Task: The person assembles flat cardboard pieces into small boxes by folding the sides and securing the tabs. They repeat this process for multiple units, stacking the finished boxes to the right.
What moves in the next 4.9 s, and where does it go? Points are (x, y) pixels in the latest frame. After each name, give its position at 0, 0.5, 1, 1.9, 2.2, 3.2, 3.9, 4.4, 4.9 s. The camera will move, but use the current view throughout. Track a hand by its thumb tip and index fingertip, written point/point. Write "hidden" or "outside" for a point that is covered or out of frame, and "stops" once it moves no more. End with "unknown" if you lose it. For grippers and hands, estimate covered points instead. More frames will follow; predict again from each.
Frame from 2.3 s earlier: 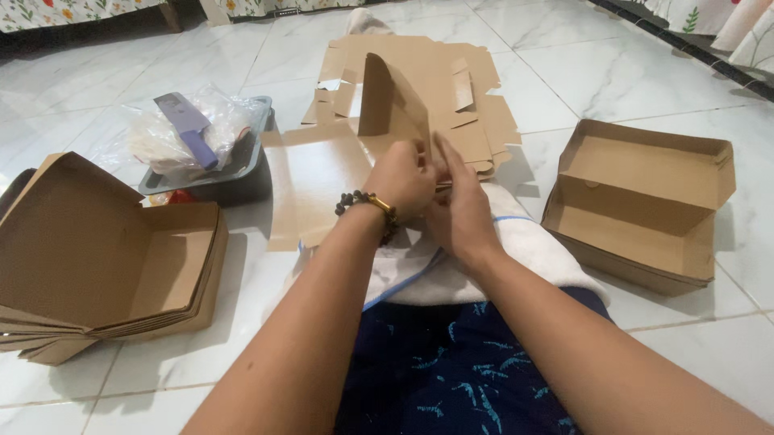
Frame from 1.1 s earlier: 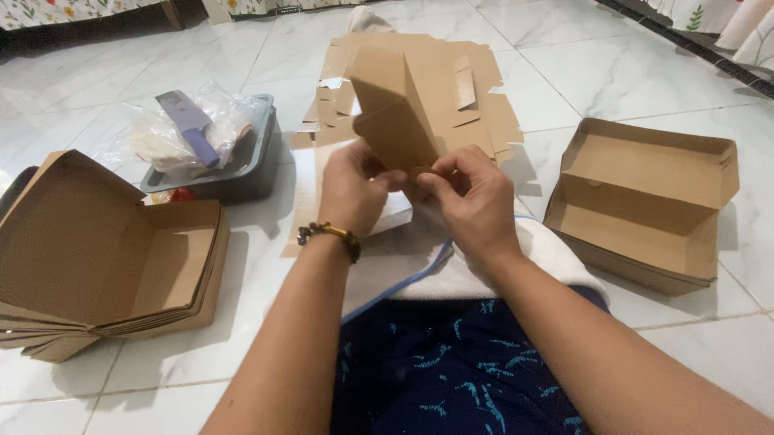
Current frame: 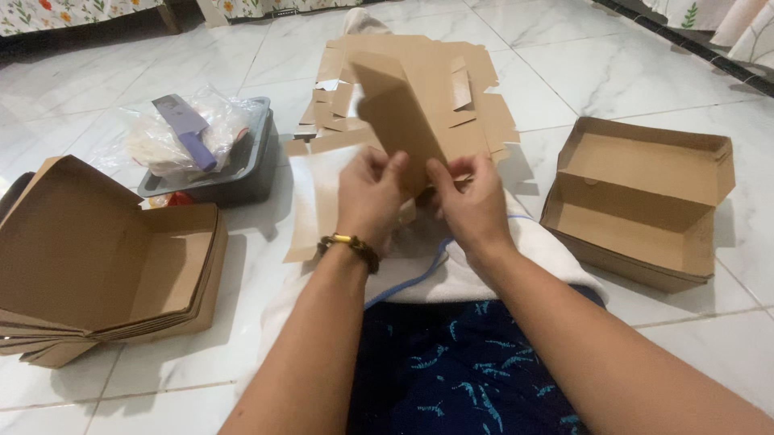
brown cardboard clamshell box: (381, 145) (380, 145) (378, 150) (350, 123) (342, 136) (320, 169) (316, 178) (311, 173) (308, 176)
left hand: (401, 157)/(399, 169) (406, 175)/(404, 181) (415, 179)/(412, 179) (418, 201)/(425, 180) (397, 215)/(412, 204) (404, 168)/(403, 172) (401, 172)/(394, 163) (388, 174)/(376, 175) (392, 176)/(383, 182)
right hand: (433, 165)/(432, 173) (442, 165)/(427, 199) (449, 161)/(433, 195) (458, 149)/(411, 181) (435, 185)/(414, 190) (432, 168)/(438, 140) (428, 155)/(429, 152) (419, 165)/(409, 126) (407, 168)/(399, 158)

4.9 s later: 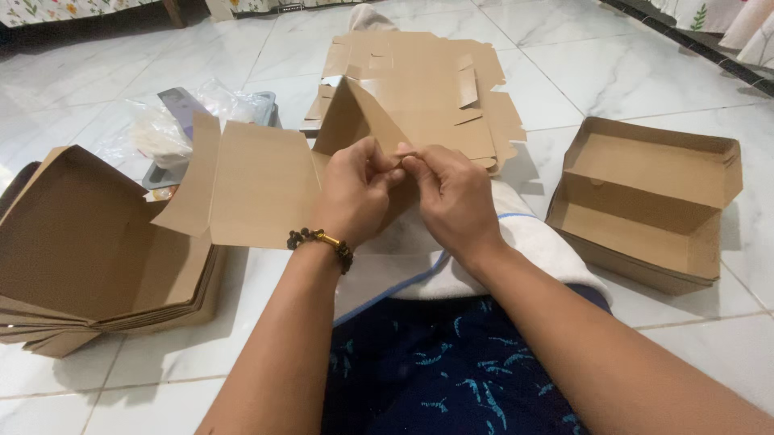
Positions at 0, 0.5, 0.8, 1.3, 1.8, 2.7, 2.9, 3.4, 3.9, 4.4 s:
brown cardboard clamshell box: (312, 167) (322, 137) (354, 132) (314, 121) (367, 194) (371, 117) (368, 110) (391, 125) (391, 155) (383, 160)
left hand: (395, 169)/(386, 175) (404, 162)/(395, 160) (331, 110)/(224, 96) (271, 174)/(275, 176) (293, 188)/(307, 194) (440, 94)/(430, 112) (432, 90)/(429, 111) (402, 186)/(403, 188) (363, 219)/(362, 221) (356, 228)/(354, 228)
right hand: (411, 161)/(403, 151) (423, 153)/(421, 160) (437, 157)/(436, 155) (460, 139)/(443, 150) (466, 142)/(447, 146) (418, 176)/(448, 120) (411, 178)/(443, 124) (450, 166)/(448, 139) (426, 206)/(435, 217) (426, 188)/(437, 172)

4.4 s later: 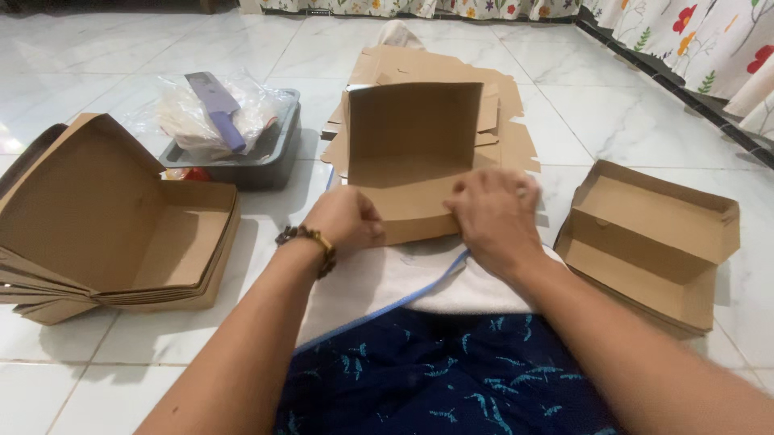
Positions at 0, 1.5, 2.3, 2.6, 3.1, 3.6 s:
brown cardboard clamshell box: (411, 167) (361, 132) (356, 129) (360, 131) (354, 132) (353, 128)
left hand: (375, 229)/(372, 229) (450, 127)/(442, 129) (448, 142)/(445, 143) (451, 142)/(450, 146) (448, 145)/(447, 148) (455, 137)/(458, 146)
right hand: (450, 199)/(462, 185) (477, 138)/(471, 142) (468, 140)/(462, 145) (470, 144)/(464, 150) (465, 148)/(465, 146) (473, 153)/(475, 151)

